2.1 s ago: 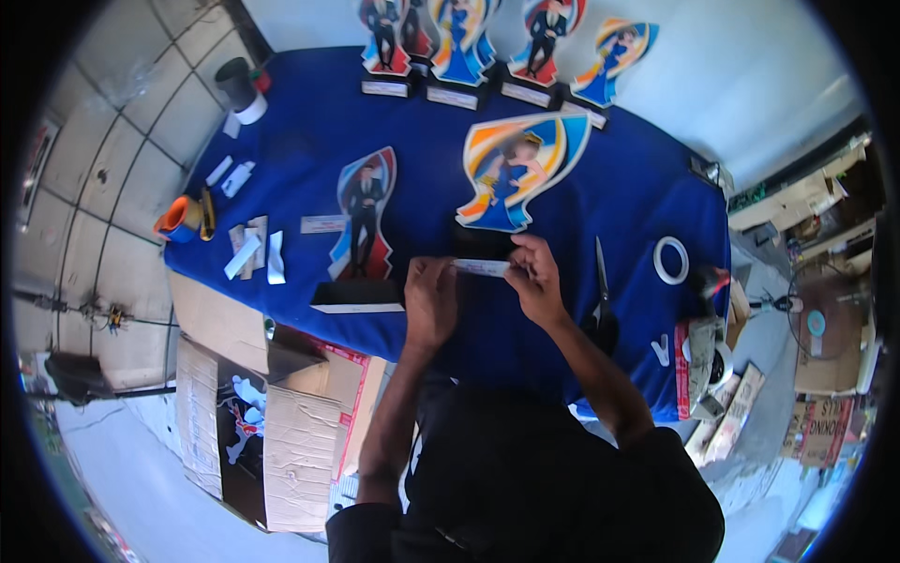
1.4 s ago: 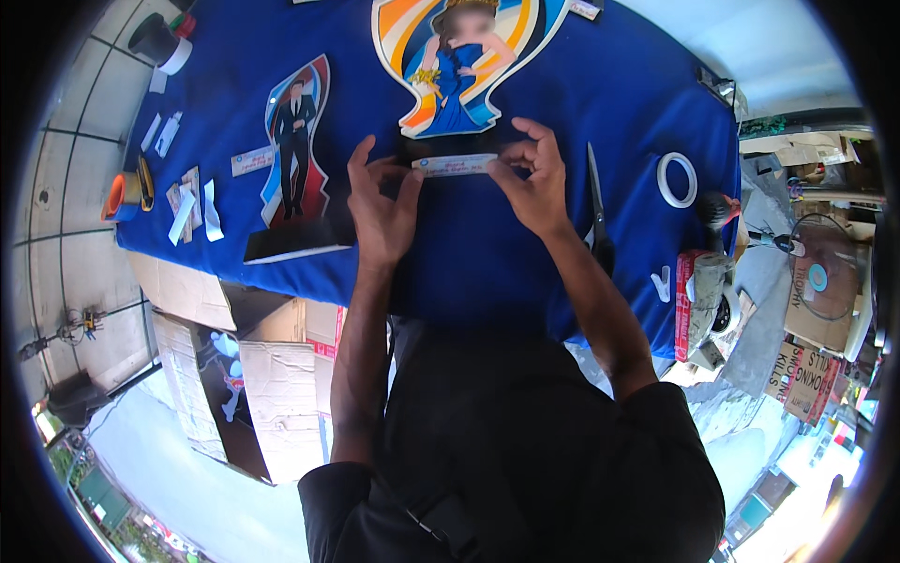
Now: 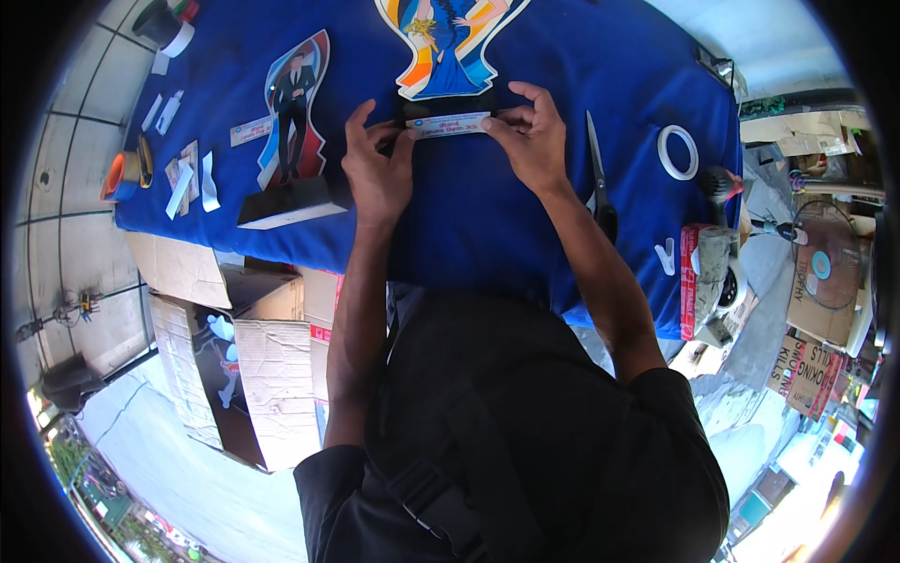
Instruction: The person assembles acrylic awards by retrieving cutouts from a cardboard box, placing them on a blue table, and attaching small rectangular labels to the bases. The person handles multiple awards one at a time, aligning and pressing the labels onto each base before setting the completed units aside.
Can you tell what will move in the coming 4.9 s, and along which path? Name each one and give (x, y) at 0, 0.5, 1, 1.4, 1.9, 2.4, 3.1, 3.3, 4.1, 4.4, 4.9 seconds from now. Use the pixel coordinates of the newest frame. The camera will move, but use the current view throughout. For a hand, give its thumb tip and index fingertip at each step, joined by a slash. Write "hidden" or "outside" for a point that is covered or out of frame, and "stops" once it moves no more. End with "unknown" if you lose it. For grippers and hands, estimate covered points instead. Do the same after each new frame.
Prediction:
woman in blue gown acrylic award: (447, 45) (447, 45) (447, 45) (447, 45) (445, 36) (443, 25) outside outside outside outside outside
man in suit acrylic award: (291, 124) (291, 124) (291, 124) (291, 124) (291, 124) (291, 124) (296, 121) (312, 120) (356, 102) stops
small printed award label: (449, 125) (447, 126) (447, 126) (446, 125) (448, 118) (441, 119) outside outside outside outside (556, 5)
left hand: (410, 132)/(372, 103) (407, 134)/(371, 106) (409, 132)/(370, 105) (410, 129)/(365, 106) (424, 117)/(395, 78) (402, 126)/(394, 88) (335, 223)/(279, 175) (350, 232)/(323, 185) (274, 179)/(272, 155) (244, 175)/(243, 154) (249, 160)/(254, 132)
right hand: (485, 120)/(511, 88) (484, 123)/(509, 89) (484, 121)/(509, 90) (482, 119)/(508, 91) (455, 122)/(479, 71) (444, 129)/(466, 74) outside outside outside outside outside

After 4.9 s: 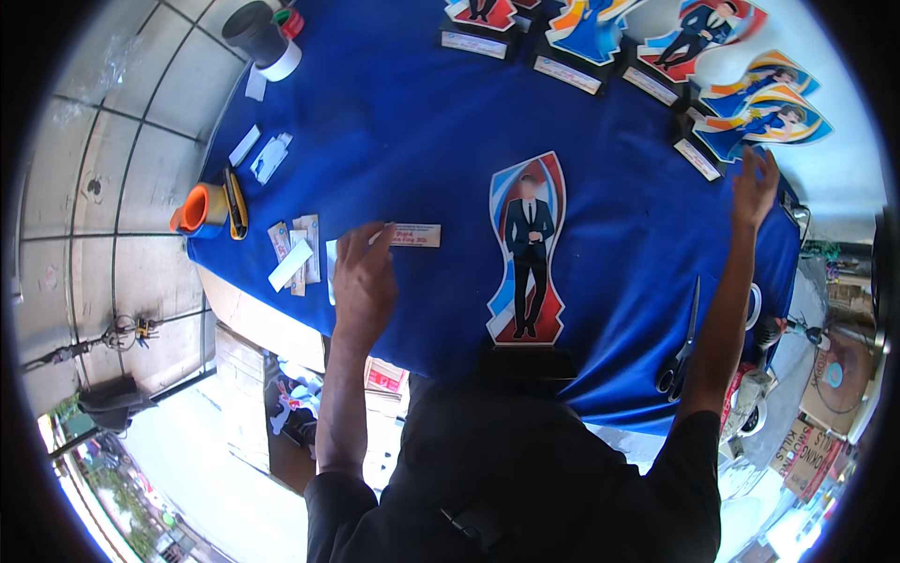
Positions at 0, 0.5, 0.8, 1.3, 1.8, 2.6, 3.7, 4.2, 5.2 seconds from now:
small printed award label: (412, 235) (424, 230) (518, 299) (524, 326) (530, 319) (522, 353) (595, 290) (587, 357) (526, 373)
white backing paper strip: (332, 270) (332, 270) (332, 270) (332, 270) (332, 270) (332, 270) (284, 399) hidden hidden
left hand: (383, 256)/(392, 227) (421, 238)/(420, 217) (506, 311)/(515, 283) (506, 333)/(515, 313) (513, 335)/(522, 316) (528, 341)/(533, 333) (292, 415)/(287, 411) (497, 393)/(487, 376) (482, 380)/(472, 385)
right hand: (747, 147)/(764, 152) (561, 277)/(559, 259) (530, 301)/(525, 290) (528, 327)/(534, 316) (534, 327)/(530, 321) (543, 339)/(536, 345) (629, 310)/(630, 300) (598, 362)/(605, 358) (565, 373)/(592, 334)

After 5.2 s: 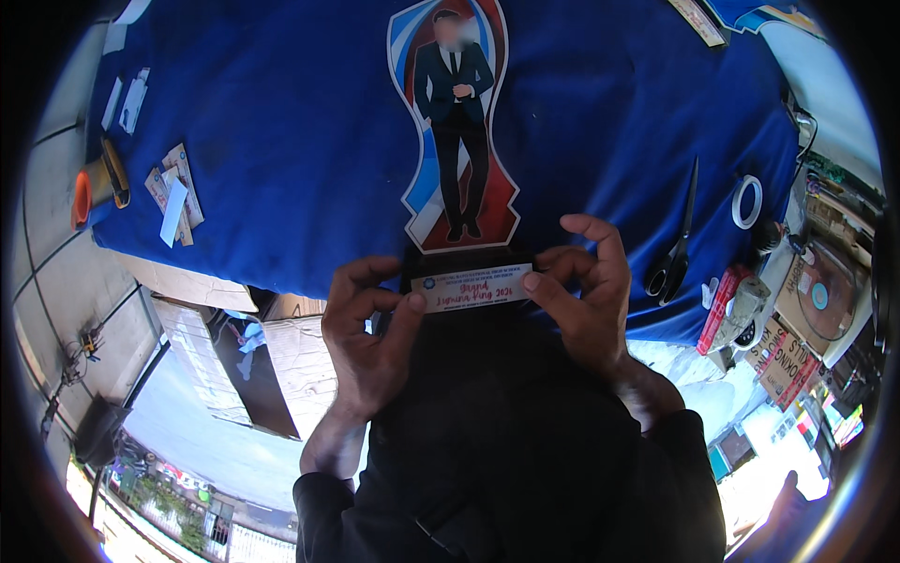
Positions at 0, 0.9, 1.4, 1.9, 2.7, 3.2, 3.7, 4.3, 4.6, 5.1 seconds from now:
woman in blue gown acrylic award: (738, 11) (738, 11) (738, 11) (738, 11) (738, 11) (738, 11) (738, 11) (738, 11) (738, 11) (775, 20)
man in suit acrylic award: (456, 134) (456, 128) (455, 127) (455, 127) (454, 130) (438, 136) (351, 41) outside outside hidden
small printed award label: (472, 289) (469, 295) (473, 297) (472, 297) (473, 295) (473, 295) (482, 256) (517, 142) (561, 101) outside
left hand: (417, 299)/(407, 306) (417, 298)/(406, 311) (418, 300)/(407, 312) (418, 301)/(407, 315) (420, 297)/(406, 312) (429, 297)/(393, 214) (400, 201)/(366, 143) (431, 72)/(440, 73) (505, 26)/(511, 7) outside
right hand: (529, 279)/(562, 223) (528, 278)/(561, 241) (528, 276)/(562, 238) (529, 277)/(561, 240) (528, 277)/(562, 239) (516, 276)/(543, 245) (496, 209)/(533, 148) (511, 128)/(577, 38) (592, 86)/(637, 38) (730, 21)/(730, 19)

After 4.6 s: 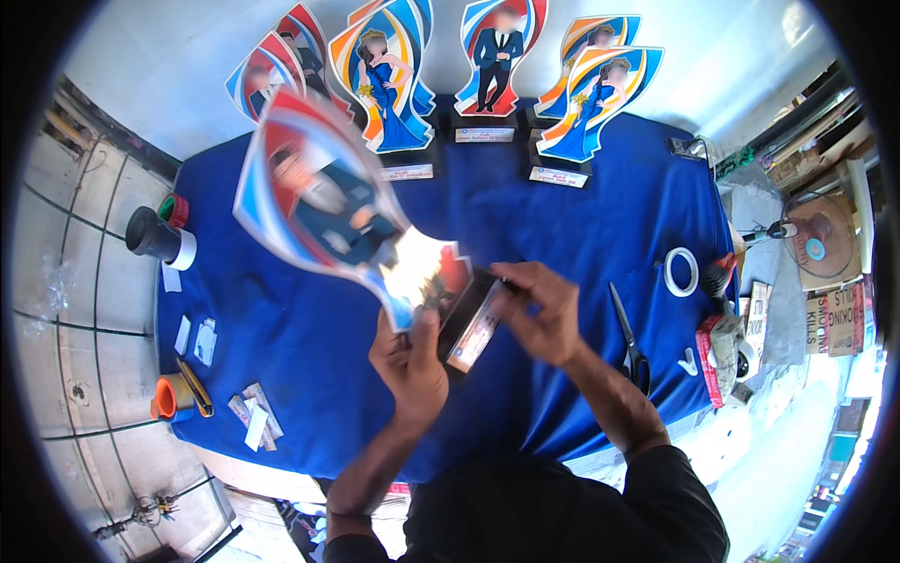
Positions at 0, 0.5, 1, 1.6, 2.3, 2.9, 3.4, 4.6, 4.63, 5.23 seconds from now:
woman in blue gown acrylic award: (593, 110) (612, 116) (610, 97) (573, 110) stops
man in suit acrylic award: (352, 225) (535, 101) (497, 85) (490, 90) (488, 97) stops
small printed award label: (477, 328) (507, 179) (492, 174) (474, 169) stops
KEEP DRY cardboard box: (288, 510) (288, 510) (288, 510) (288, 510) outside outside (324, 548) outside outside outside
left hand: (423, 311)/(423, 294) (490, 148)/(486, 134) (482, 166)/(446, 118) (341, 527)/(335, 525) outside outside outside outside stops
right hand: (493, 306)/(502, 260) (585, 147)/(585, 144) (588, 140)/(591, 137) (470, 141)/(472, 120) (328, 496)/(317, 487) (264, 485)/(266, 483) (335, 506)/(342, 496) (332, 459)/(322, 447) (333, 461)/(321, 450) (326, 516)/(323, 503)

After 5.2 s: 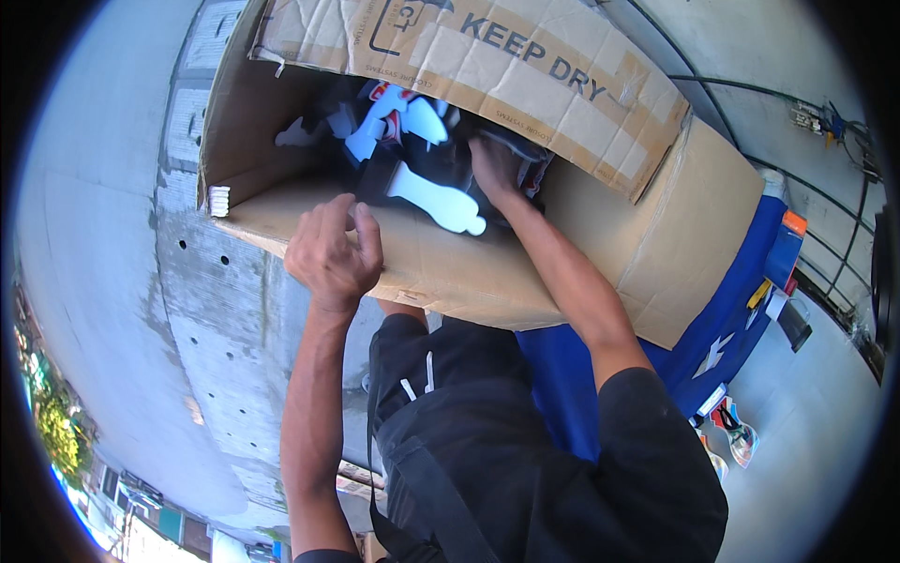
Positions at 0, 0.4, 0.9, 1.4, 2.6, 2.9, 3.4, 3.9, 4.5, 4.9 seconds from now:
KEEP DRY cardboard box: (422, 162) (450, 166) stops
red dancer acrylic award: hidden hidden hidden (414, 123) (298, 380) (325, 478) (699, 549) (692, 551) (697, 507) (691, 516)
red dancer acrylic award: hidden hidden hidden (502, 197) (510, 217) (605, 276) (719, 537) (668, 503) (674, 511) (675, 510)
left hand: (360, 206)/(354, 198) (449, 233)/(469, 176) (412, 171)/(386, 121) (423, 158)/(406, 139) (256, 425)/(323, 357) (270, 476)/(335, 380) (603, 522)/(665, 431) (666, 496)/(676, 476) (665, 462)/(664, 446) (664, 467)/(669, 458)
right hand: (466, 130)/(471, 119) (458, 109)/(460, 105) (439, 193)/(450, 179) (485, 161)/(483, 175) (529, 203)/(528, 178) (654, 242)/(611, 219) (641, 496)/(650, 460) (608, 476)/(618, 464) (602, 489)/(616, 481) (642, 472)/(643, 465)

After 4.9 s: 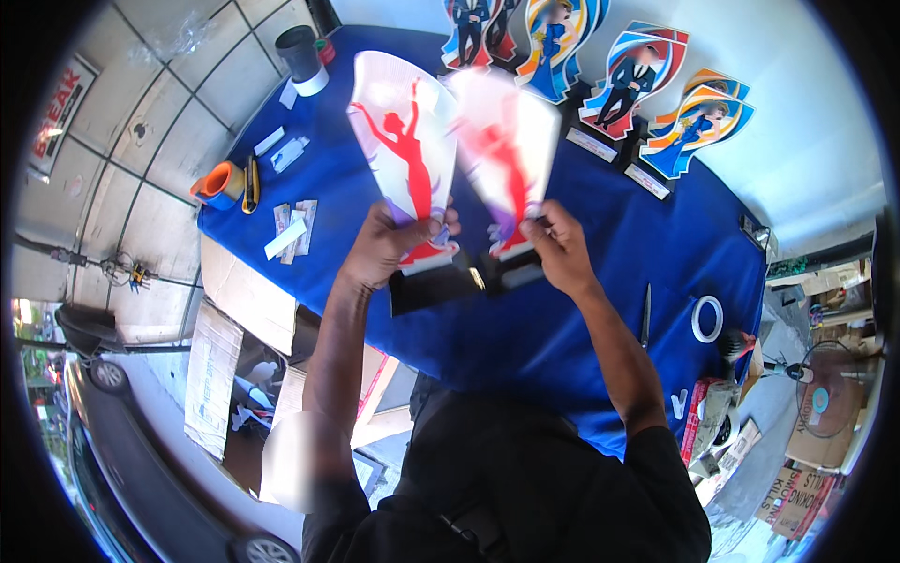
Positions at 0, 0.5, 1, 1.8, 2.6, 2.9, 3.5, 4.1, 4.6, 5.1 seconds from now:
KEEP DRY cardboard box: (260, 394) (260, 394) (260, 394) (268, 412) (265, 404) stops
red dancer acrylic award: (412, 169) (422, 169) (398, 195) stops
red dancer acrylic award: (506, 162) (578, 192) (554, 194) stops
red dancer acrylic award: hidden hidden hidden hidden (281, 366) (239, 391) (169, 484) (236, 288) (441, 246) (455, 256)
left hand: (442, 222)/(447, 203) (429, 226)/(419, 202) (278, 386)/(269, 381) (282, 449)/(290, 438) (290, 426)/(271, 420) (247, 402)/(216, 397) (174, 485)/(171, 451) (261, 322)/(237, 288) (379, 293)/(359, 267) (250, 429)/(247, 426)
right hand: (519, 221)/(519, 213) (561, 222)/(568, 204) (337, 369)/(335, 366) (344, 359)/(355, 342) (267, 346)/(283, 348) (215, 348)/(240, 356) (257, 501)/(227, 465) (312, 390)/(315, 363) (432, 283)/(432, 268) (430, 351)/(431, 340)

